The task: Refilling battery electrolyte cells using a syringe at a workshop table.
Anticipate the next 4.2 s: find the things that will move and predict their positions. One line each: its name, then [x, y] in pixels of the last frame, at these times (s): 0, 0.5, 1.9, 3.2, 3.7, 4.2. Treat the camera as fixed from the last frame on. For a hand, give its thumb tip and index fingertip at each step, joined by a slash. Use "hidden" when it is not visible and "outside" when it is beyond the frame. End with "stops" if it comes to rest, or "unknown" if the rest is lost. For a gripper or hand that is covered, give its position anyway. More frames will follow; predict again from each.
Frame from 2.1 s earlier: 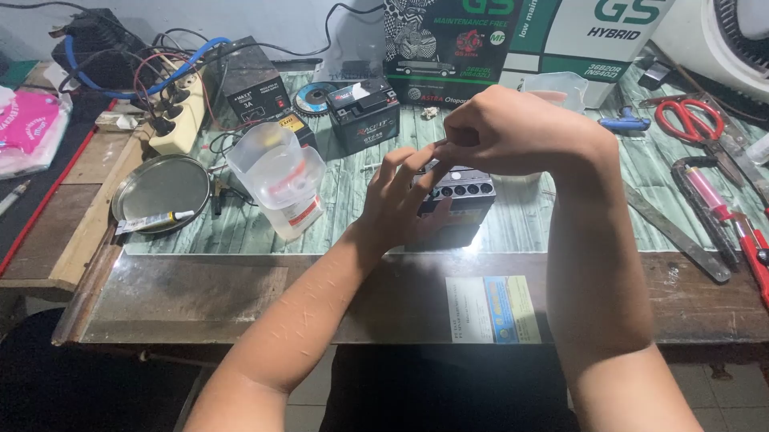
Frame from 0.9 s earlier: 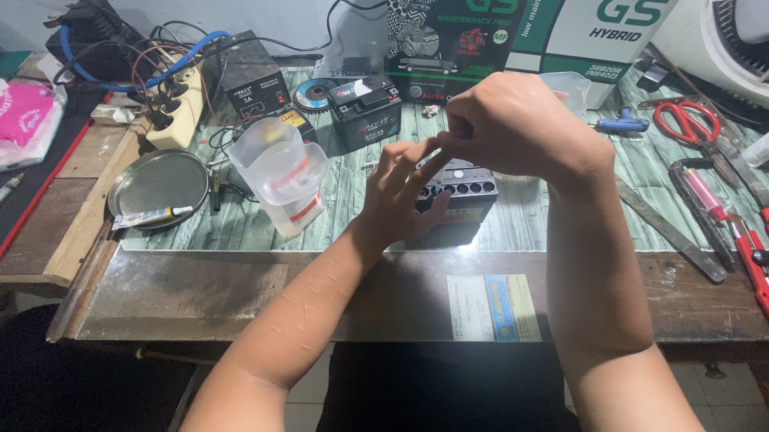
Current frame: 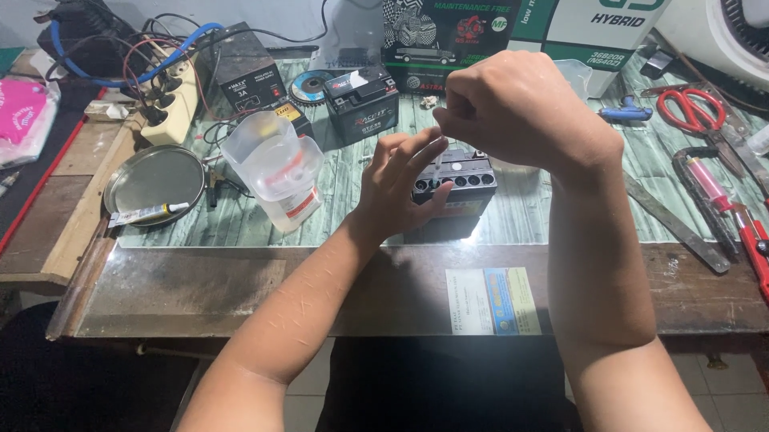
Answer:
thin clear syringe with white plunger: [440, 137] [443, 134] [443, 122] [506, 57] [605, 24] [597, 22]
left hand: [451, 177]/[445, 141] [453, 177]/[444, 141] [449, 170]/[441, 142] [409, 161]/[380, 125] [418, 160]/[395, 132] [424, 170]/[405, 154]
right hand: [452, 110]/[489, 120] [458, 101]/[493, 118] [440, 73]/[489, 89] [505, 31]/outside outside outside

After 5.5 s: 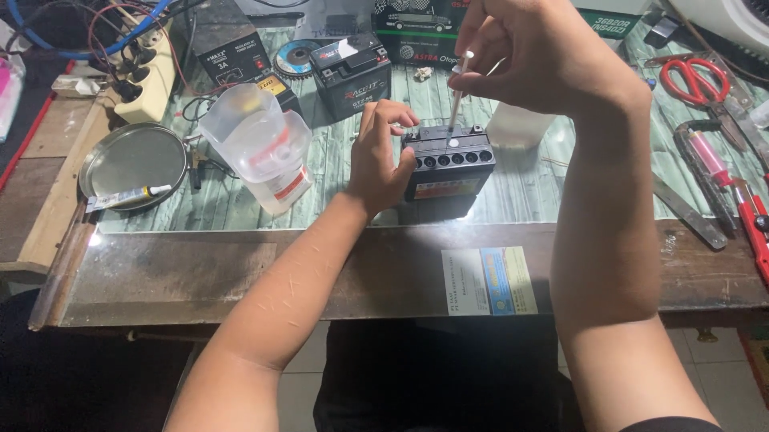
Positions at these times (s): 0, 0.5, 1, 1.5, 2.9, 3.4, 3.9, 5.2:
thin clear syringe with white plunger: [458, 98] [457, 125] [463, 103] [465, 110] hidden hidden hidden [458, 101]
left hand: [408, 149]/[408, 127] [424, 152]/[418, 129] [476, 180]/[477, 120] [464, 167]/[468, 124] [447, 147]/[456, 114] [446, 147]/[456, 113] [443, 155]/[456, 114] [431, 153]/[454, 115]
right hand: [456, 91]/[471, 56] [454, 119]/[466, 98] [458, 113]/[507, 110] [457, 115]/[503, 114] [446, 104]/[509, 100] [468, 91]/[508, 97] [474, 80]/[511, 89] [479, 47]/[515, 59]

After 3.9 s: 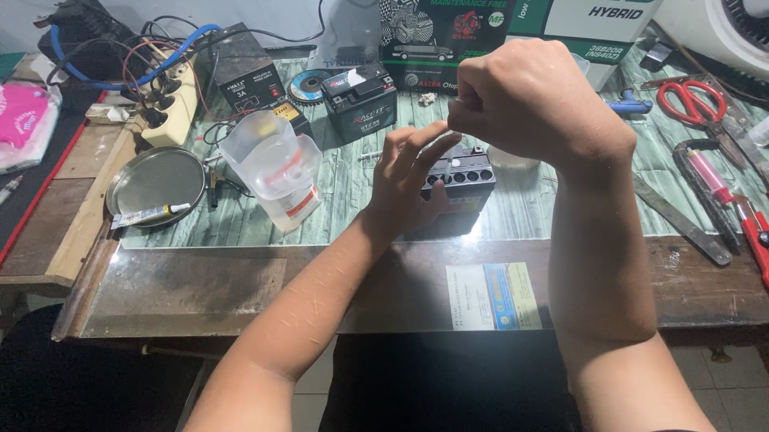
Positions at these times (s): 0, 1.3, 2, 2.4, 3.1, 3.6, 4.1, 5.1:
thin clear syringe with white plunger: hidden [455, 124] [457, 119] [438, 92] [547, 23] [634, 37] [628, 39] [690, 23]
left hand: [443, 174]/[453, 137] [432, 173]/[451, 138] [438, 176]/[452, 153] [444, 182]/[452, 143] [449, 181]/[451, 136] [446, 181]/[442, 143] stops
right hand: [470, 106]/[503, 114] [473, 77]/[505, 87] [476, 67]/[504, 80] [441, 38]/[450, 30] outside/[527, 81] outside outside outside

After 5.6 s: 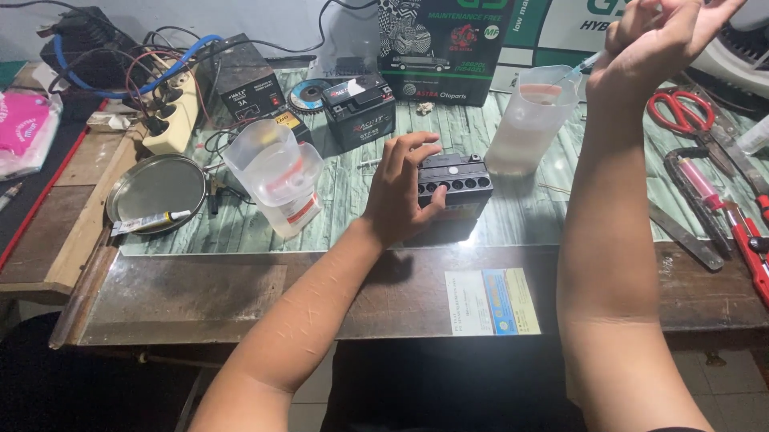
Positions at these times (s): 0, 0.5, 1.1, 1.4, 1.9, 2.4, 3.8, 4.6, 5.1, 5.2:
thin clear syringe with white plunger: [600, 56] [530, 65] [503, 140] [501, 146] [497, 151] [474, 163] hidden hidden hidden hidden
left hand: [442, 185]/[436, 150] [398, 170]/[402, 140] [406, 168]/[410, 148] [407, 168]/[411, 148] [409, 168]/[413, 148] [453, 157]/[441, 145] [491, 139]/[482, 131] [490, 134]/[486, 122] [483, 131]/[489, 113] [482, 131]/[484, 113]
right hand: outside [535, 26]/[523, 3] [517, 128]/[513, 109] [516, 130]/[510, 111] [510, 134]/[505, 115] [485, 145]/[467, 138] [492, 154]/[493, 155] [488, 151]/[484, 139] [488, 155]/[489, 132] [489, 155]/[489, 133]

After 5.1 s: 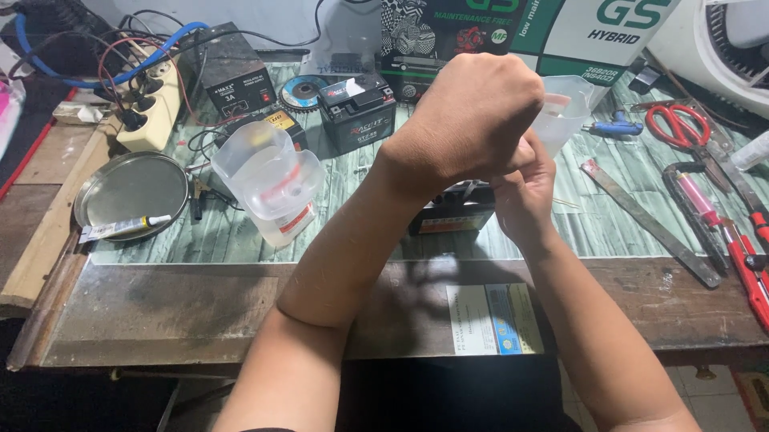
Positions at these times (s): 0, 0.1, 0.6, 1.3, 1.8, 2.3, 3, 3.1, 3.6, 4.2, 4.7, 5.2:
thin clear syringe with white plunger: hidden hidden [470, 190] [479, 181] [478, 180] [479, 178] [731, 54] [745, 30] [660, 51] [569, 129] [548, 141] [548, 141]
left hand: [495, 139]/[501, 120] [494, 139]/[497, 121] [488, 134]/[494, 123] [512, 129]/[505, 112] [515, 118]/[511, 102] [522, 107]/[521, 93] [522, 61]/[486, 22] [514, 66]/[480, 30] [494, 77]/[469, 56] [469, 80]/[457, 59] [477, 85]/[475, 69] [488, 90]/[490, 49]
right hand: [499, 164]/[499, 140] [500, 165]/[498, 140] [506, 171]/[495, 164] [498, 163]/[486, 155] [492, 159]/[481, 155] [492, 158]/[491, 140] outside/[714, 91] outside/[734, 64] [728, 12]/[675, 35] [600, 118]/[594, 111] [564, 132]/[547, 127] [562, 132]/[545, 127]

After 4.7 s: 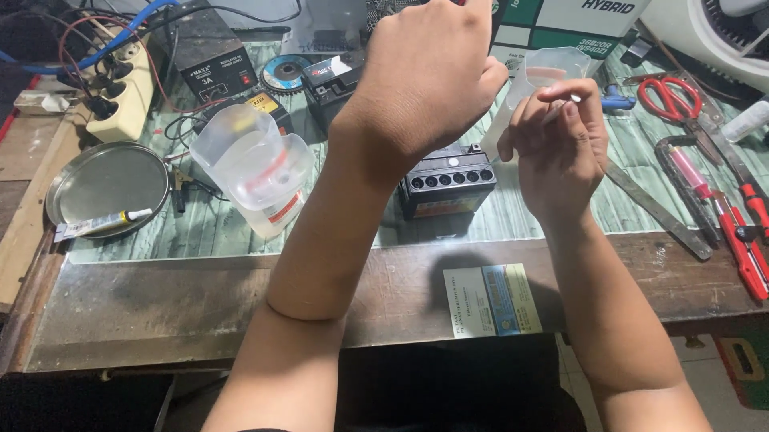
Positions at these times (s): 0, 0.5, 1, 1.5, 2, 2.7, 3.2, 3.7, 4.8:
left hand: [472, 59]/[469, 42] [483, 64]/[484, 19] [543, 103]/[515, 78] [512, 118]/[498, 121] [525, 122]/[515, 120] [522, 115]/[510, 123] [532, 101]/[517, 113] [547, 104]/[533, 108] [565, 80]/[521, 94]
right hand: [564, 107]/[546, 102] [561, 107]/[543, 102] [519, 132]/[503, 130] [515, 136]/[490, 146] [522, 145]/[496, 154] [517, 141]/[509, 156] [528, 133]/[510, 142] [523, 132]/[509, 112] [513, 130]/[496, 127]

